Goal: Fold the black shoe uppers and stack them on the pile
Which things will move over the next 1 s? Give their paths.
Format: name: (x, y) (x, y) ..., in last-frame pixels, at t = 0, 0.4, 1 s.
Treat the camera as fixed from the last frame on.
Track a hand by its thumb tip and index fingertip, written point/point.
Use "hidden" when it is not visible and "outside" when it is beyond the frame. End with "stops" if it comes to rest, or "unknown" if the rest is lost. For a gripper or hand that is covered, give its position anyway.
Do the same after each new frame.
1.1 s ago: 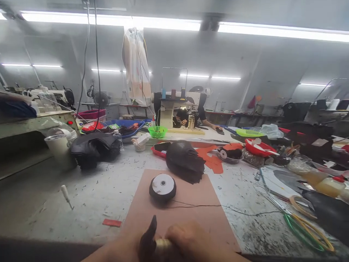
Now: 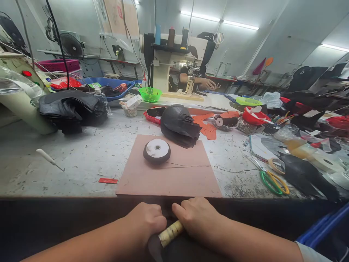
hammer with wooden handle: (166, 237) (167, 232) (210, 181)
left hand: (162, 242)/(151, 234) (160, 241)/(151, 233) (157, 170)/(155, 156)
right hand: (183, 214)/(179, 214) (183, 214)/(178, 213) (213, 188)/(211, 188)

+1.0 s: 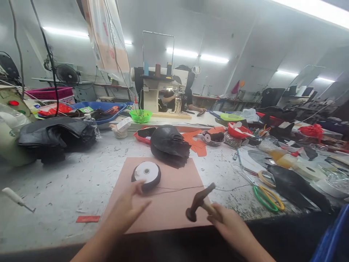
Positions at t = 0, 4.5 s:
hammer with wooden handle: (206, 207) (218, 170)
left hand: (148, 200)/(145, 183) (152, 244)/(156, 204)
right hand: (210, 215)/(209, 215) (167, 221)/(166, 227)

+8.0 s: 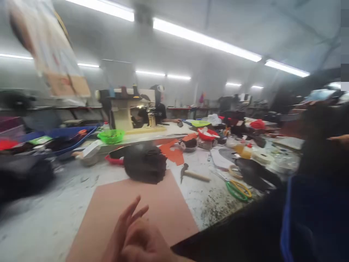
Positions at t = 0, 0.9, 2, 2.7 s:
left hand: (119, 249)/(133, 204) outside/(99, 224) outside/(104, 215) outside/(115, 221)
right hand: (119, 253)/(120, 257) outside outside outside

